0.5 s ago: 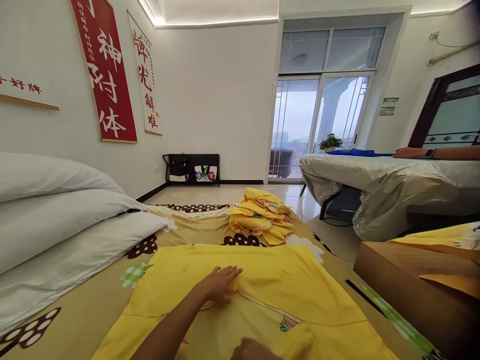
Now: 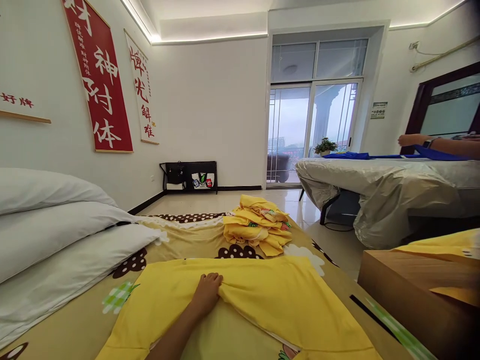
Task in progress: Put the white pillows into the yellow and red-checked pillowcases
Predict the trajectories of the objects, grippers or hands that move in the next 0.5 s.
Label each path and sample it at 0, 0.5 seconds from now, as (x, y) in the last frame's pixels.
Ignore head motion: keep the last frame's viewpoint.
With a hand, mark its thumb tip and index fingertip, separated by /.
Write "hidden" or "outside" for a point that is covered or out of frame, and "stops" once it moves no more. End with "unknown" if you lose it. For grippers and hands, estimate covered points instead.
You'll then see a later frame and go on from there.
left hand: (218, 294)/(226, 280) (227, 305)/(233, 282)

